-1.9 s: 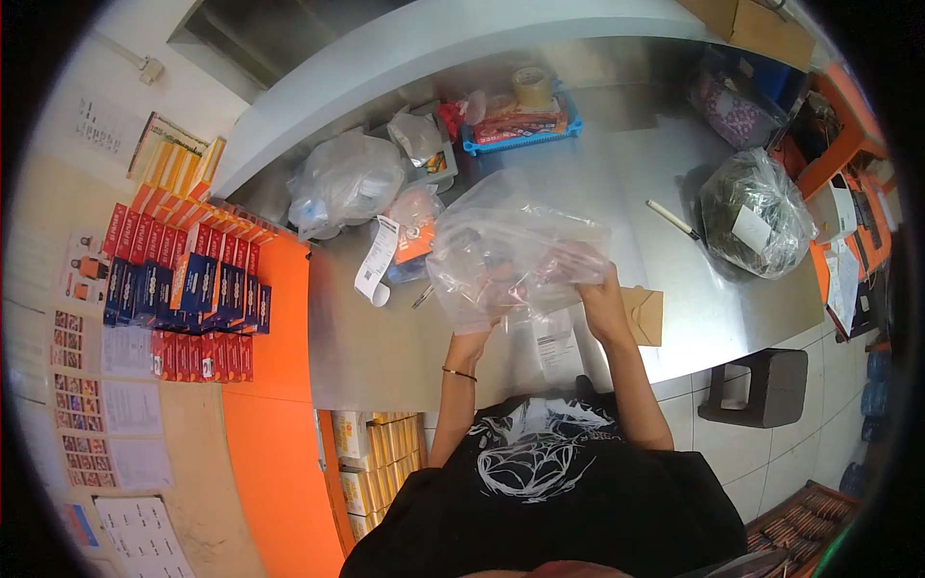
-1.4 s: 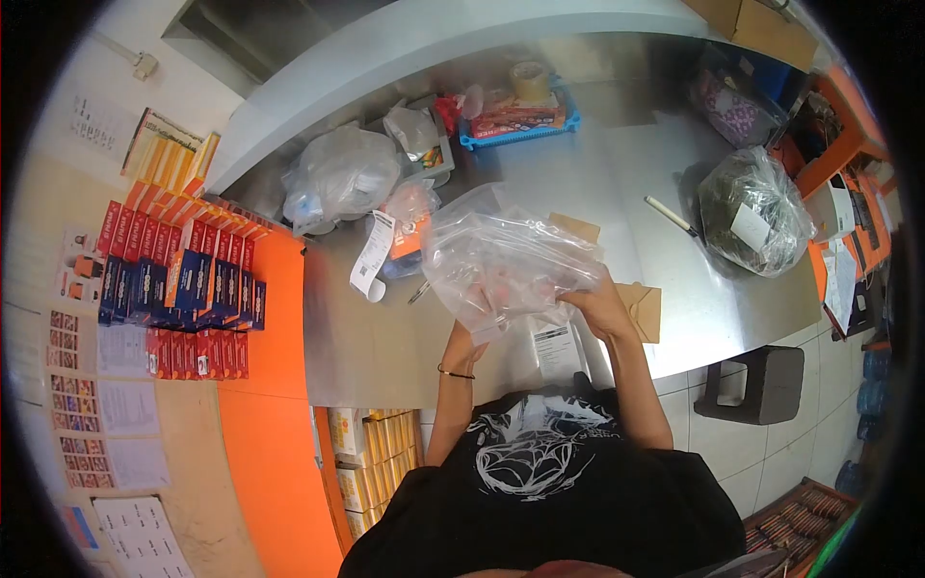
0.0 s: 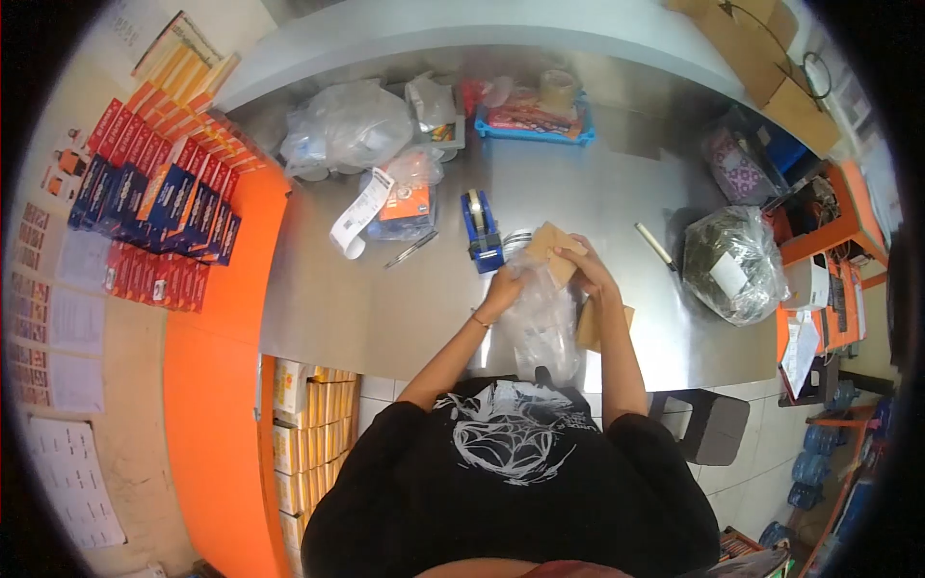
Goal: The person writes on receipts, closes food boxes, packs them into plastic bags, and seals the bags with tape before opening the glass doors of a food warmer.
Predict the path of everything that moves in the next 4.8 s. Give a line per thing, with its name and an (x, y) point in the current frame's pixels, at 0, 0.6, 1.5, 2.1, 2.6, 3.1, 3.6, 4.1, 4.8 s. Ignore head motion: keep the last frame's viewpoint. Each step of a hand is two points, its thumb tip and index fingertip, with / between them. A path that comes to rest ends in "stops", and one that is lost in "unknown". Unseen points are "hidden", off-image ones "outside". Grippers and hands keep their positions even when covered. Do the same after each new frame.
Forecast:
clear plastic takeaway bag: (542, 318) (463, 220) (527, 222) (522, 276) (475, 310) (461, 307) (436, 321) (456, 327) (457, 324)
brown paper food box: (554, 253) (527, 277) (513, 225) (501, 264) (440, 277) (426, 279) (426, 303) (420, 316) (441, 304)
left hand: (531, 272)/(535, 262) (452, 190)/(453, 172) (462, 319)/(490, 281) (461, 248)/(467, 224) (423, 277)/(446, 270) (418, 316)/(433, 304) (353, 333)/(377, 325) (398, 307)/(415, 306) (407, 306)/(404, 305)
right hand: (560, 249)/(567, 236) (564, 253)/(540, 237) (534, 231)/(520, 210) (527, 254)/(509, 239) (464, 264)/(462, 261) (446, 280)/(451, 260) (448, 297)/(453, 276) (437, 310)/(431, 290) (426, 348)/(422, 293)

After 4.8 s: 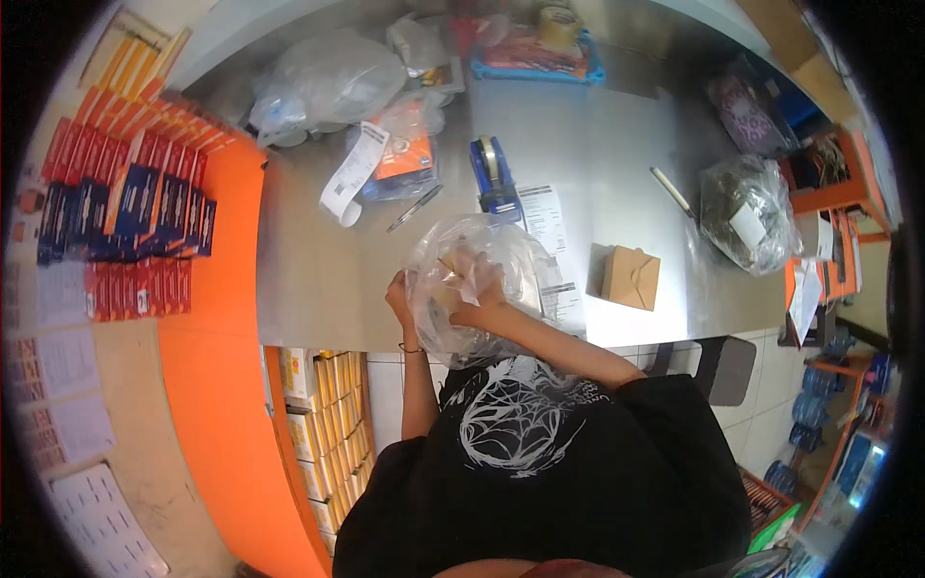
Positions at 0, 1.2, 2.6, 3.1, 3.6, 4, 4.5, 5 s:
brown paper food box: (465, 272) (527, 292) hidden hidden hidden hidden hidden hidden
brown paper food box: (630, 277) (637, 306) (457, 280) stops
black plastic cutlery: hidden hidden hidden hidden hidden hidden (331, 74) (307, 53)
crumpled clear plastic bag: (419, 43) (419, 43) (419, 43) (407, 65) stops
left hand: (419, 273)/(414, 271) (567, 323)/(577, 286) (380, 84)/(378, 77) (359, 92)/(355, 80) (292, 80)/(290, 80) (251, 56)/(249, 60) (247, 57)/(248, 61) (260, 68)/(260, 66)
right hand: (449, 319)/(438, 258) (671, 306)/(650, 274) (279, 112)/(282, 101) (305, 54)/(310, 45) (284, 41)/(288, 36) (322, 104)/(329, 92) (325, 71)/(333, 65) (320, 53)/(324, 53)

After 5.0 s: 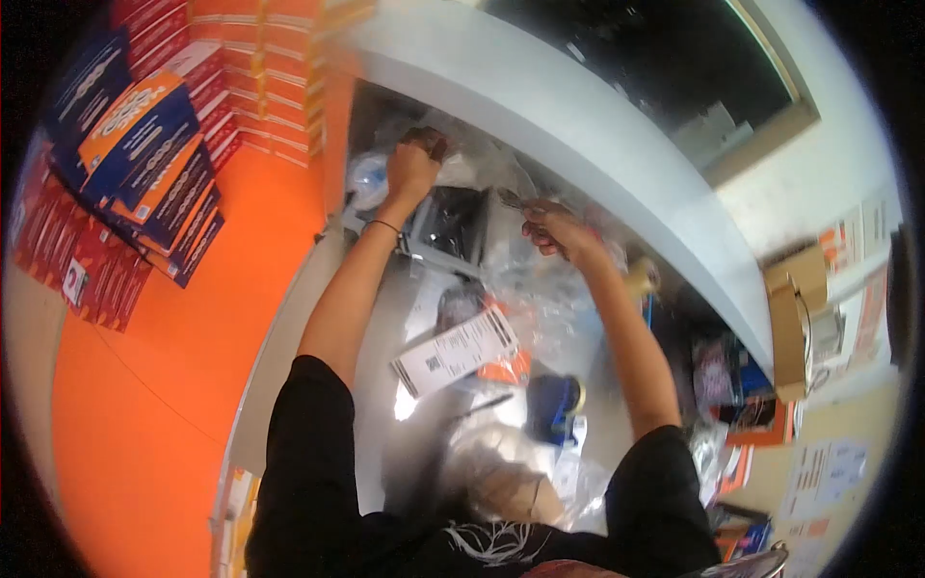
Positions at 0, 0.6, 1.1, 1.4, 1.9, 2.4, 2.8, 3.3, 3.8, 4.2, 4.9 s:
clear plastic takeaway bag: (517, 477) (517, 477) (517, 477) (507, 478) (493, 465) (505, 481) (512, 479) (510, 472) (483, 445) (480, 443) (494, 439)
brown paper food box: (517, 494) (517, 494) (517, 494) (517, 494) (517, 494) (517, 494) (517, 494) (517, 494) (517, 494) (517, 494) (571, 495)
black plastic cutlery: (526, 207) (678, 463) (716, 544) (661, 552) (608, 501) (686, 554) (686, 554) hidden hidden hidden hidden
translucent bag of white supplies: (419, 162) (430, 185) stops
left hand: (443, 147)/(439, 141) (655, 444)/(648, 418) (665, 534)/(679, 485) (603, 491)/(616, 467) (635, 514)/(660, 474) (623, 526)/(644, 475) (592, 555)/(625, 507) (617, 526)/(631, 483) (497, 519)/(543, 465) (565, 526)/(567, 512) (595, 480)/(579, 492)
right hand: (529, 213)/(521, 208) (632, 478)/(632, 450) (692, 524)/(681, 513) (609, 531)/(619, 516) (566, 489)/(584, 463) (618, 568)/(620, 557) (654, 542)/(678, 521) (650, 530)/(653, 522) (579, 548)/(623, 498) (535, 508)/(552, 484) (575, 542)/(606, 500)

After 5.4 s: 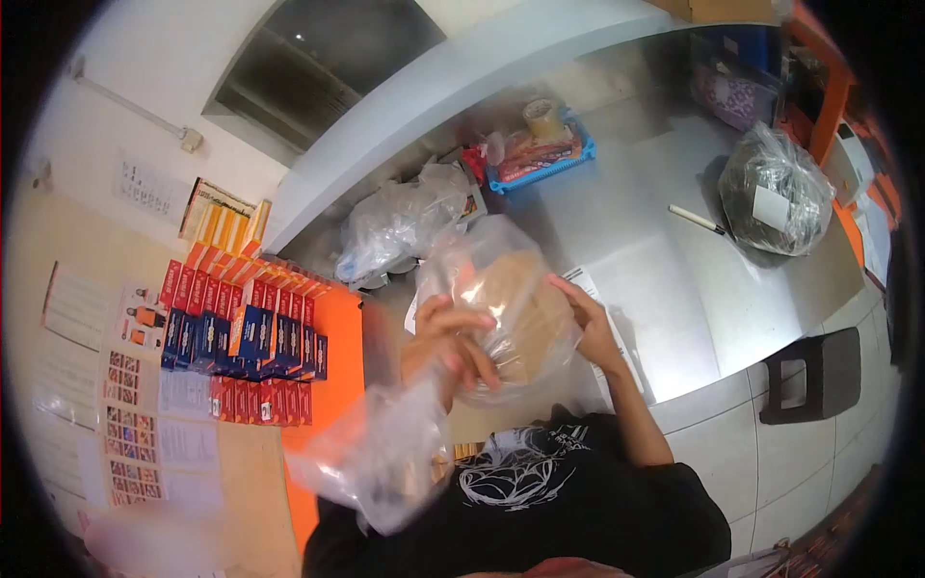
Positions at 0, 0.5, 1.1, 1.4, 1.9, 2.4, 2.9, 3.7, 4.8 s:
clear plastic takeaway bag: (484, 325) (476, 298) (475, 368) (464, 358) (423, 387) (467, 363) (456, 357) (444, 362) (449, 375)
brown paper food box: (517, 315) (492, 299) (452, 398) (456, 329) (410, 397) (452, 366) (444, 361) (436, 369) (447, 389)
black plastic cutlery: hidden hidden (489, 415) (422, 303) hidden hidden hidden hidden hidden
crumpled clear plastic bag: (441, 195) (441, 195) (441, 195) (441, 195) (441, 195) (398, 221) (420, 209) stops
thin bag tie: hidden hidden hidden hidden hidden hidden hidden (460, 219) (462, 357)
left hand: (446, 335)/(470, 345) (426, 309)/(421, 292) (435, 330)/(428, 294) (418, 393)/(399, 386) (423, 385)/(421, 362) (468, 386)/(475, 356) (464, 382)/(468, 353) (458, 374)/(459, 355) (454, 364)/(460, 359)
right hand: (541, 329)/(548, 275) (531, 339)/(499, 329) (491, 390)/(482, 340) (519, 342)/(495, 329) (450, 267)/(447, 266) (398, 216)/(405, 214) (457, 208)/(464, 205) (454, 226)/(458, 222) (466, 354)/(469, 351)

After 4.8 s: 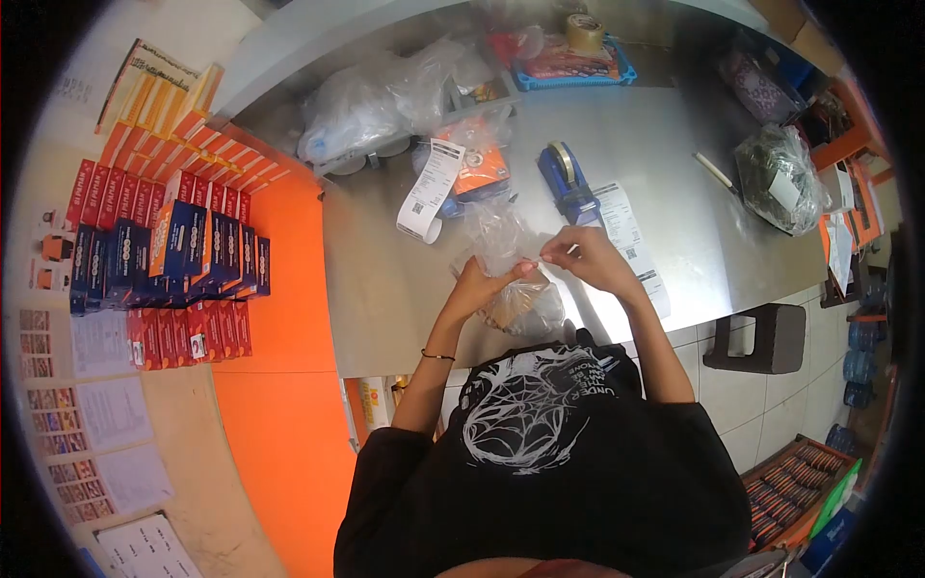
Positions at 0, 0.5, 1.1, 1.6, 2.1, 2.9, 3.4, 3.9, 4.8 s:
clear plastic takeaway bag: (513, 282) (509, 292) (497, 284) (493, 287) (494, 286) (494, 285) (499, 287) (499, 271) (513, 290)
brown paper food box: (510, 301) (506, 303) (503, 296) (506, 291) (506, 291) (508, 290) (508, 293) (508, 284) (506, 266)
thin bag tie: (539, 260) (524, 273) (505, 289) (506, 285) (507, 280) (508, 281) (508, 280) hidden hidden
left hand: (530, 268)/(524, 262) (514, 287)/(501, 272) (502, 273)/(498, 271) (497, 275)/(497, 271) (499, 277)/(497, 272) (501, 282)/(499, 276) (501, 287)/(495, 274) (520, 276)/(504, 262) (576, 284)/(544, 253)
right hand: (549, 256)/(547, 253) (535, 277)/(530, 269) (523, 301)/(513, 285) (516, 290)/(510, 284) (511, 282)/(510, 294) (509, 283)/(510, 292) (513, 278)/(516, 276) (523, 251)/(523, 248) (572, 207)/(594, 167)

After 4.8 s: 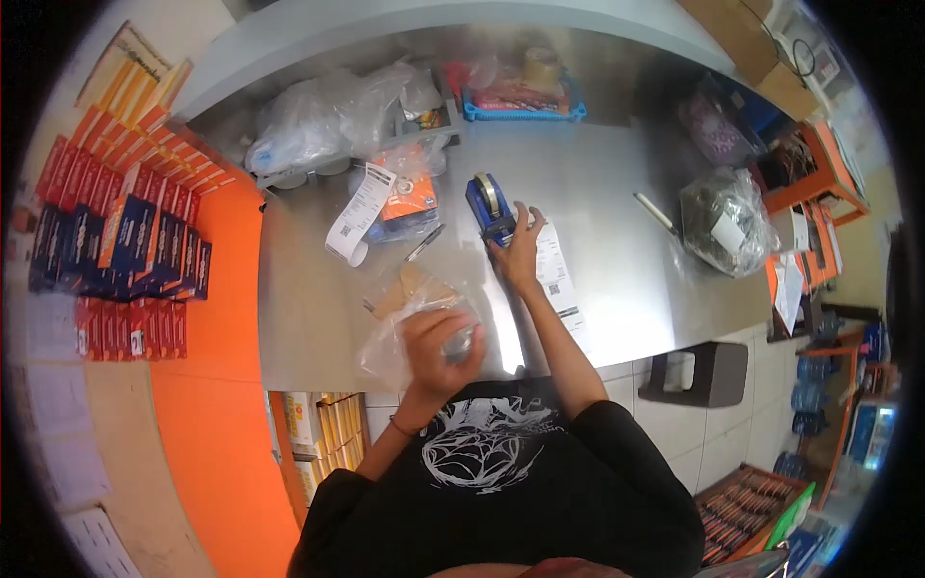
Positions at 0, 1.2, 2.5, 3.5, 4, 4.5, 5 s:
clear plastic takeaway bag: (416, 321) (417, 308) (417, 308) (476, 316) (552, 148) (560, 137) hidden
brown paper food box: (415, 296) (431, 312) (431, 312) hidden hidden hidden hidden
long printed receipt: (555, 277) (555, 277) (367, 364) (479, 328) (592, 183) (585, 161) hidden
strip of clear tape: hidden (622, 273) (467, 372) hidden hidden hidden hidden
left hand: (472, 321)/(434, 290) (512, 216)/(510, 218) (291, 338)/(297, 330) (451, 331)/(454, 313) (558, 186)/(536, 157) (553, 155)/(532, 140) (822, 499)/(816, 509)
right hand: (492, 241)/(519, 203) (624, 271)/(631, 279) (470, 374)/(480, 373) (490, 279)/(489, 267) (573, 125)/(574, 112) (657, 348)/(655, 339) (686, 529)/(689, 524)

